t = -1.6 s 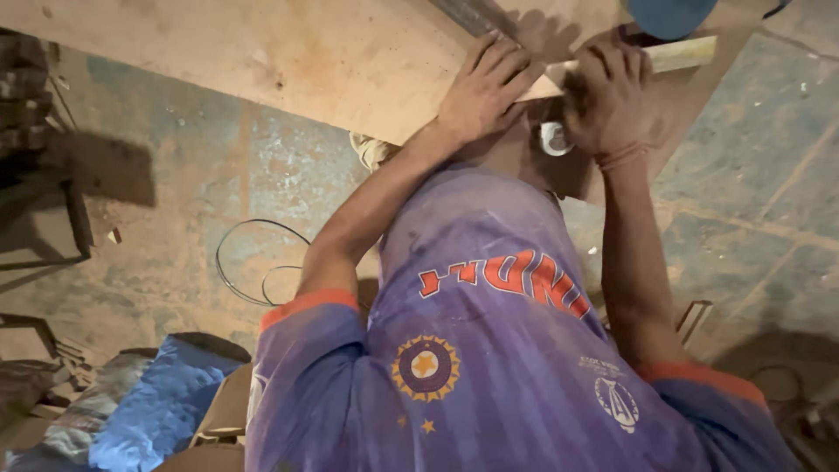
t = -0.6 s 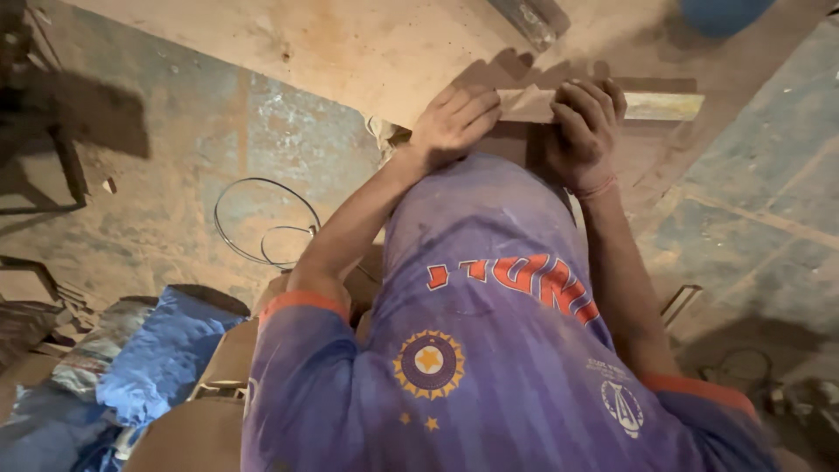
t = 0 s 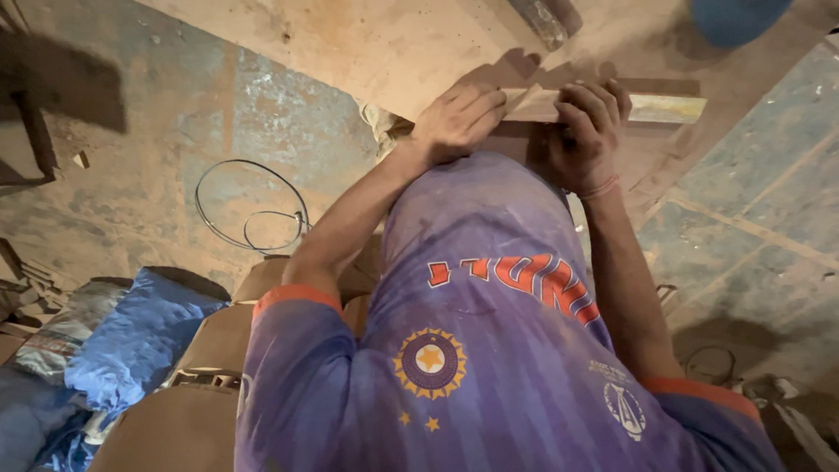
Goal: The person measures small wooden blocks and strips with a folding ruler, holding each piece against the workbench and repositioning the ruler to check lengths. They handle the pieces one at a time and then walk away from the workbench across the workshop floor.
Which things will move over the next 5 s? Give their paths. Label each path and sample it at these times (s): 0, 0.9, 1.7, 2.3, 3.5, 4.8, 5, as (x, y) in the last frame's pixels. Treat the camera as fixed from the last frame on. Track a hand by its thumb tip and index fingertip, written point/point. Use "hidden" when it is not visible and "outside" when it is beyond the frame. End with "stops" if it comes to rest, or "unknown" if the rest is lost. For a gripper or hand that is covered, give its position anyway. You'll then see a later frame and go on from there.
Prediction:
long mitred wooden strip: (627, 108) (629, 105) (626, 109) (625, 104) (632, 87) (624, 90) (559, 94)
small angled wooden block: (514, 101) (517, 88) (519, 84) (519, 88) hidden (455, 33) (455, 33)
blue tape measure: hidden hidden hidden hidden (604, 169) (666, 185) (653, 190)
left hand: (490, 123)/(502, 102) (491, 113)/(505, 89) (492, 107)/(504, 90) (513, 122)/(530, 74) (518, 120)/(522, 99) (595, 146)/(639, 91) (632, 132)/(691, 89)
right hand: (554, 123)/(558, 106) (552, 115)/(571, 75) (547, 110)/(562, 86) (541, 117)/(560, 88) (630, 161)/(593, 139) (660, 186)/(657, 195) (649, 189)/(646, 196)

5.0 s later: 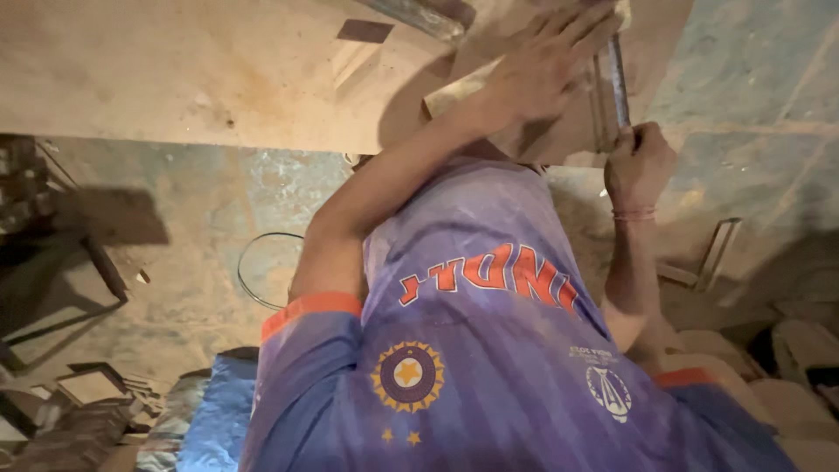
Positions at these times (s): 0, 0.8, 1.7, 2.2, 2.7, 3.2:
long mitred wooden strip: (496, 75) (472, 85) (471, 84) (467, 86) stops
blue tape measure: (625, 128) (607, 142) (605, 139) (604, 143) stops
left hand: (578, 82)/(614, 19) (567, 60)/(593, 23) (569, 61)/(600, 28) (565, 70)/(596, 31) (560, 73)/(592, 35) (560, 76)/(592, 35)
right hand: (628, 128)/(629, 136) (608, 141)/(613, 147) (599, 133)/(608, 139) (596, 132)/(606, 143) (590, 128)/(603, 143) (589, 135)/(603, 142)

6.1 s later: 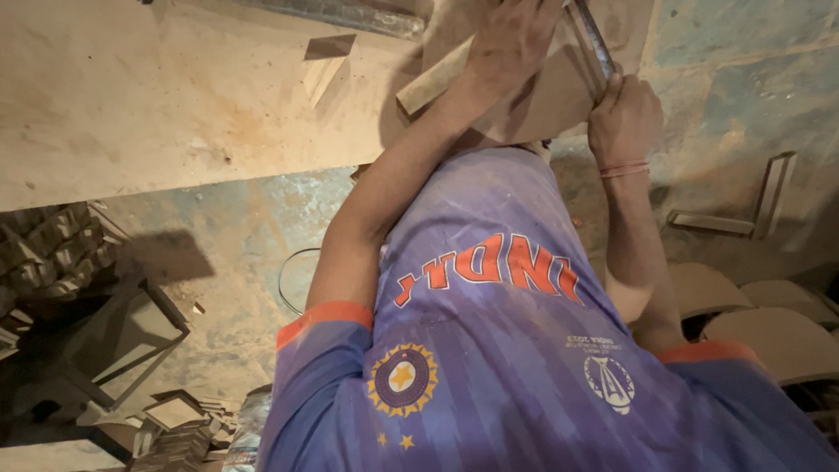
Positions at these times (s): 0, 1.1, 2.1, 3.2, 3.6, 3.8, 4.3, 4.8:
long mitred wooden strip: (446, 71) (440, 78) (495, 45) (462, 27) (465, 29) (471, 31) stops
blue tape measure: (612, 76) (614, 82) (578, 79) (497, 31) (491, 36) (496, 47) (506, 63) (535, 86)
left hand: (545, 19)/outside (536, 45)/(552, 2) (481, 89)/(493, 39) (393, 78)/(367, 54) (388, 71)/(360, 53) (390, 75)/(359, 55) (392, 77)/(365, 60) (391, 74)/(362, 54)
right hand: (614, 76)/(617, 94) (616, 90)/(623, 95) (587, 86)/(585, 104) (512, 29)/(516, 22) (499, 33)/(509, 29) (505, 49)/(508, 46) (520, 66)/(529, 68) (538, 88)/(546, 88)

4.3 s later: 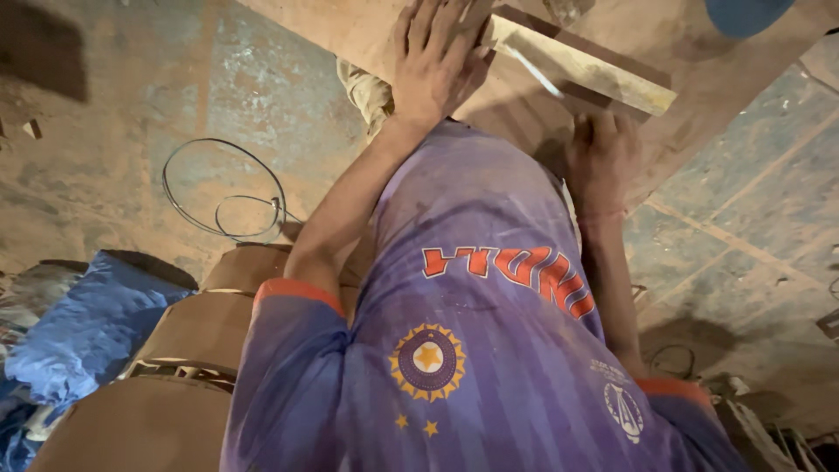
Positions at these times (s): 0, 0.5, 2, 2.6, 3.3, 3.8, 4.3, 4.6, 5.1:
long mitred wooden strip: (579, 66) (579, 67) (585, 60) (603, 44) (600, 45) (600, 44) (601, 42) (590, 56) (575, 66)
blue tape measure: (572, 108) (576, 141) (573, 129) (563, 128) (584, 117) (572, 118) (566, 117) (567, 93) (582, 78)
left hand: (480, 50)/(473, 16) (479, 46)/(474, 8) (499, 67)/(498, 11) (503, 77)/(495, 27) (503, 76)/(501, 36) (501, 76)/(500, 30) (501, 73)/(496, 19) (488, 75)/(500, 14) (494, 73)/(501, 27)
right hand: (580, 118)/(586, 125) (579, 145)/(583, 149) (572, 129)/(576, 135) (564, 128)/(568, 135) (583, 119)/(589, 123) (570, 119)/(575, 124) (565, 119)/(570, 122) (568, 99)/(576, 101) (598, 83)/(600, 85)

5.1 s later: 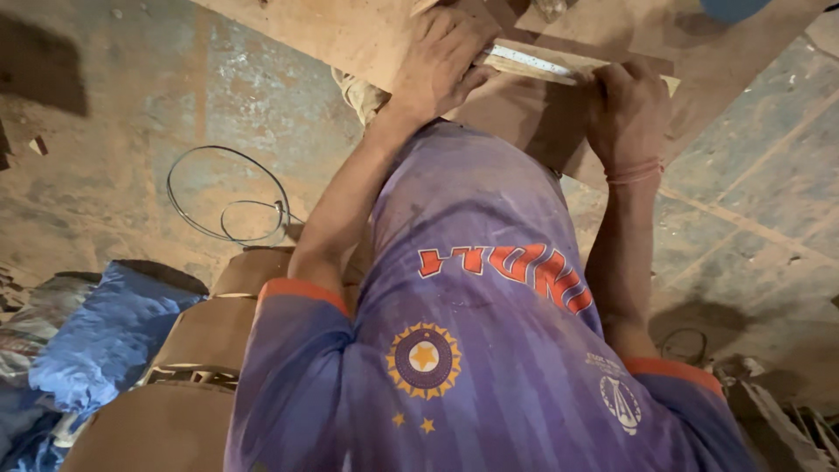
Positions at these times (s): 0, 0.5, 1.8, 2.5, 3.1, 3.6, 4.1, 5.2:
blue tape measure: (577, 77) (571, 79) (571, 74) (571, 74) (569, 72) (603, 97) (549, 87) (551, 89)
left hand: (489, 77)/(493, 32) (489, 75)/(494, 35) (487, 69)/(503, 50) (494, 81)/(528, 61) (487, 82)/(521, 65) (497, 72)/(496, 9) (497, 66)/(487, 5) (493, 66)/(491, 25)
right hand: (593, 82)/(595, 84) (582, 85)/(593, 91) (582, 79)/(597, 89) (583, 80)/(595, 87) (579, 76)/(592, 80) (607, 103)/(614, 104) (553, 89)/(565, 98) (555, 92)/(566, 100)

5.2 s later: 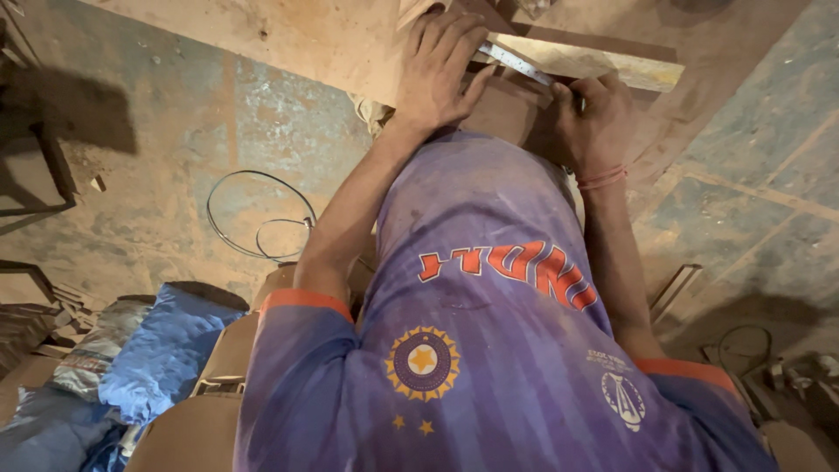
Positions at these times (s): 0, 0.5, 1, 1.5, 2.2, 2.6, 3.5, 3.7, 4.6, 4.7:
blue tape measure: (552, 84) (559, 77) (500, 108) (504, 112) (526, 97) (548, 107) (556, 94) (577, 95) (603, 102) (611, 94)
left hand: (488, 69)/(481, 29) (492, 65)/(477, 6) (496, 84)/(493, 39) (494, 87)/(491, 46) (489, 90)/(488, 45) (493, 86)/(490, 49) (491, 84)/(488, 44) stops
right hand: (556, 86)/(569, 94) (560, 85)/(567, 89) (513, 123)/(506, 78) (514, 122)/(507, 79) (534, 105)/(531, 67) (551, 114)/(556, 75) (563, 105)/(574, 71) (581, 102)/(595, 67) (607, 109)/(630, 69) (614, 104)/(643, 63)

